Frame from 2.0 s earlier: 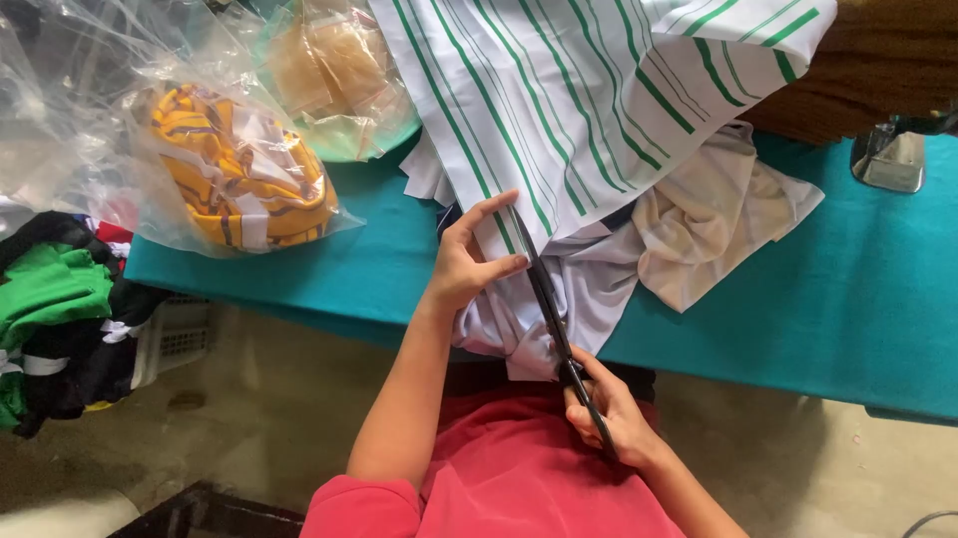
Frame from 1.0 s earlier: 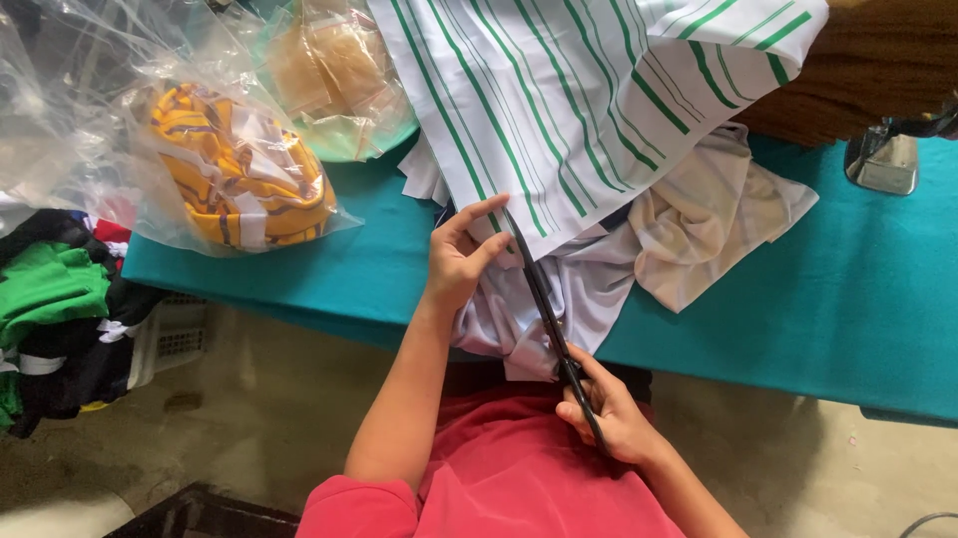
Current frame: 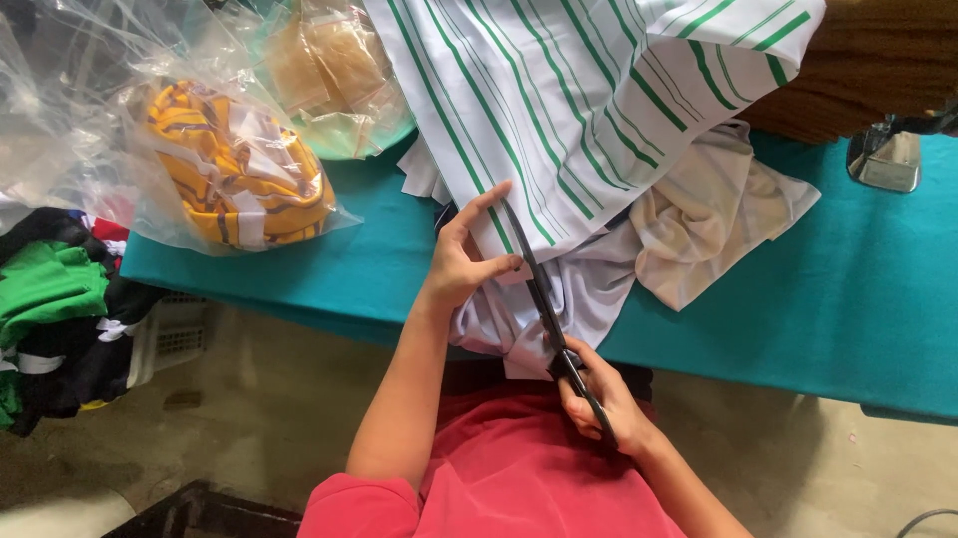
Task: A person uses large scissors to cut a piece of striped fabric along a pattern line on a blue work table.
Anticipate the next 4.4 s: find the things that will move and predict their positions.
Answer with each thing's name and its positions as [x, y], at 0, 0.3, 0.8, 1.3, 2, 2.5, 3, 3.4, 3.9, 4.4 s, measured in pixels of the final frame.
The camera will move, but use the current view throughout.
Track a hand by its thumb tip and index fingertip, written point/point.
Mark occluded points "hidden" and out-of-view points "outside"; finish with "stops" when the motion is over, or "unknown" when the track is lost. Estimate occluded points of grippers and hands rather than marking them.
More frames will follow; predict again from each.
large black scissors: [552, 327] [552, 325] [552, 325] [550, 325] [546, 320] [546, 318] [546, 317] [592, 337] [568, 116] [566, 75]
white fabric with green stripes: [572, 99] [569, 100] [568, 101] [568, 101] [565, 102] [565, 105] [566, 107] [556, 102] [552, 111] [531, 100]
left hand: [523, 258]/[509, 189] [523, 260]/[506, 187] [523, 261]/[504, 185] [499, 229]/[497, 195] [515, 255]/[494, 182] [515, 256]/[494, 181] [509, 250]/[493, 179] [486, 214]/[482, 178] [497, 226]/[501, 200] [495, 222]/[504, 196]
right hand: [566, 403]/[548, 339] [563, 399]/[548, 337] [554, 396]/[549, 334] [555, 398]/[551, 333] [557, 393]/[547, 335] [554, 393]/[547, 334] [551, 390]/[547, 330] [629, 425]/[603, 341] [567, 222]/[600, 129] [577, 162]/[609, 92]

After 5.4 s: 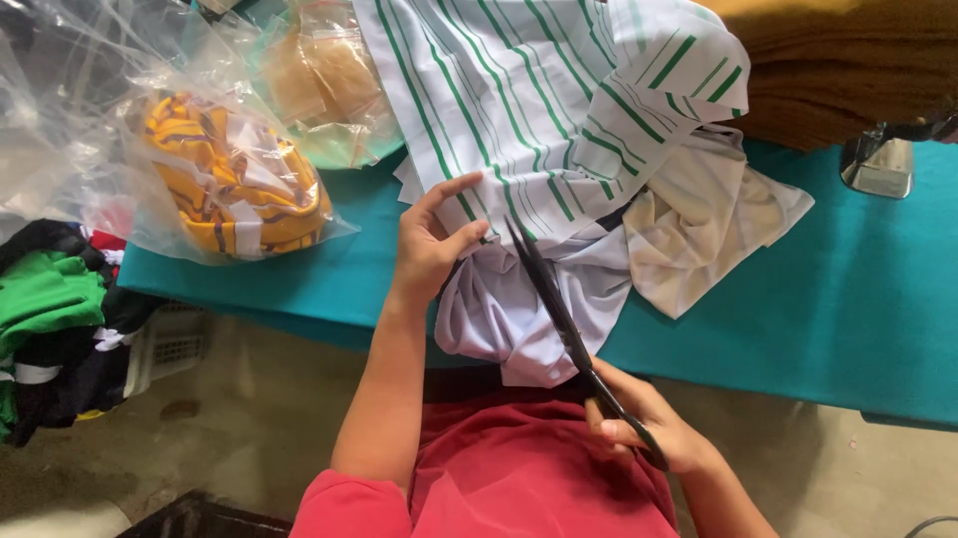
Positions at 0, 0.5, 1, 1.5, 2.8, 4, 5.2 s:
large black scissors: [575, 344] [566, 348] [555, 341] [536, 326] [531, 317] stops
left hand: [486, 222]/[481, 179] [490, 233]/[478, 176] [502, 250]/[484, 175] [486, 224]/[486, 183] [498, 254]/[472, 171] [498, 256]/[474, 171] [487, 233]/[471, 169]
right hand: [600, 428]/[564, 348] [612, 430]/[563, 353] [592, 420]/[552, 343] [569, 406]/[538, 330] [545, 403]/[541, 327] stops

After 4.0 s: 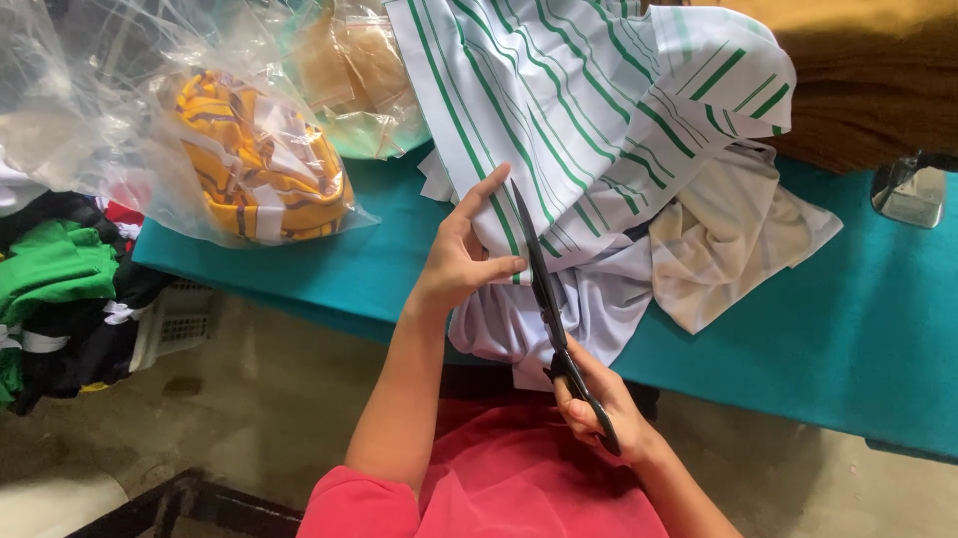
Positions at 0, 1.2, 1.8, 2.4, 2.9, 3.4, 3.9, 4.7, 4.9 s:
left hand: [527, 259]/[508, 170] [517, 235]/[506, 168] [523, 250]/[498, 164] [504, 220]/[503, 173] [526, 249]/[502, 162] [529, 257]/[504, 166] [509, 229]/[502, 171] [528, 255]/[508, 170] [527, 256]/[507, 169]

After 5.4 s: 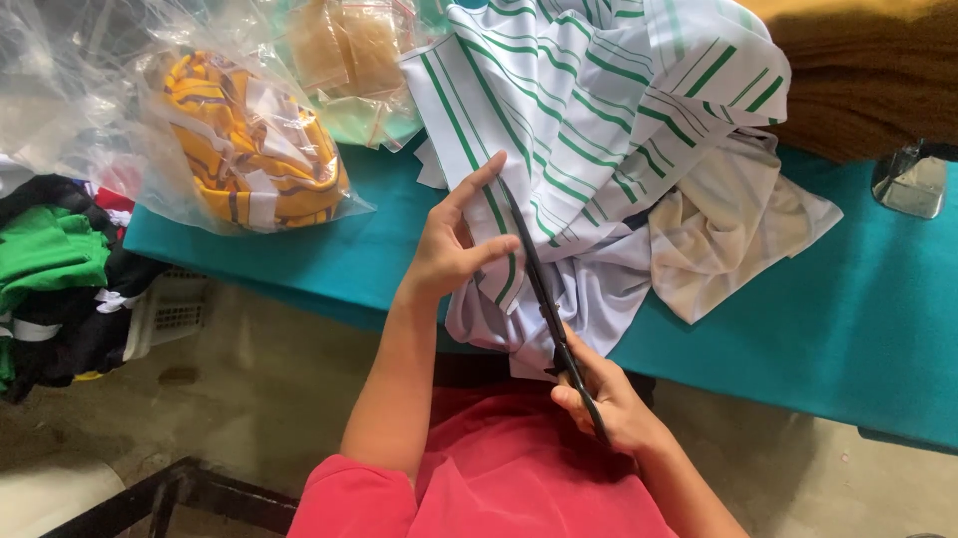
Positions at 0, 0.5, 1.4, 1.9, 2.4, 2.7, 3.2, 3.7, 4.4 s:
left hand: [519, 240]/[503, 161] [516, 219]/[508, 164] [517, 219]/[504, 158] [521, 233]/[505, 155] [523, 238]/[505, 156] [504, 213]/[500, 164] [523, 244]/[497, 152] [525, 252]/[497, 153] [513, 222]/[498, 155]

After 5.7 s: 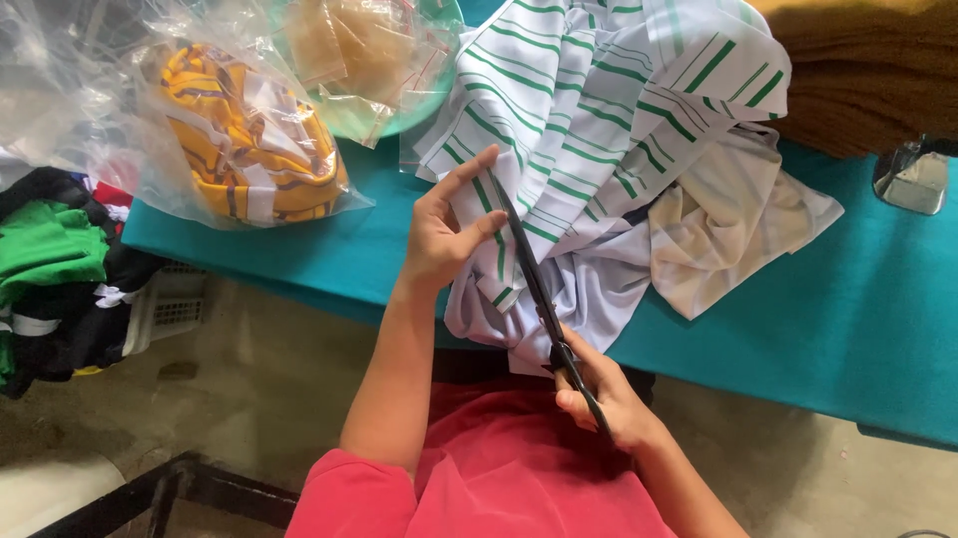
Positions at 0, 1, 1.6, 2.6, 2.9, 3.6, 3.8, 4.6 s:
left hand: [505, 214]/[495, 154] [527, 244]/[497, 145] [499, 207]/[497, 158] [522, 246]/[496, 151] [508, 218]/[505, 159] [520, 239]/[504, 154] [519, 243]/[503, 154] [509, 216]/[497, 156]

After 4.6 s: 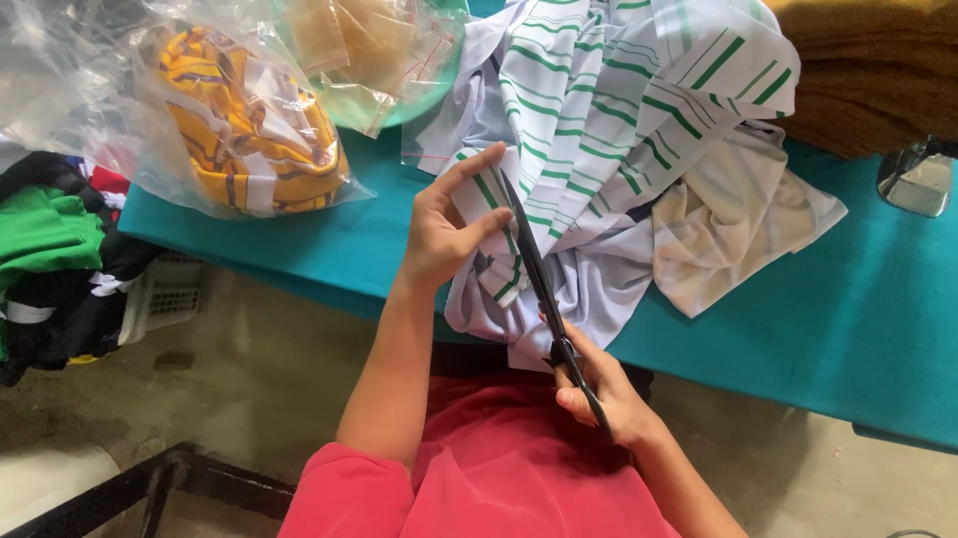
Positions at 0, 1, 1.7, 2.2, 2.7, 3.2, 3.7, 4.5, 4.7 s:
large black scissors: [551, 308] [552, 309] [551, 311] [549, 306] [552, 304] [550, 307] [545, 306] [541, 291] [540, 291]
left hand: [513, 210]/[501, 149] [526, 241]/[502, 144] [495, 194]/[493, 159] [520, 231]/[505, 145] [526, 247]/[505, 140] [528, 252]/[509, 144] [483, 193]/[492, 181] [500, 198]/[520, 187] [499, 200]/[516, 190]
right hand: [557, 394]/[543, 314] [554, 388]/[543, 316] [551, 386]/[547, 311] [556, 390]/[543, 310] [556, 390]/[541, 308] [543, 384]/[541, 305] [541, 384]/[539, 310] [536, 383]/[526, 301] [529, 372]/[525, 303]

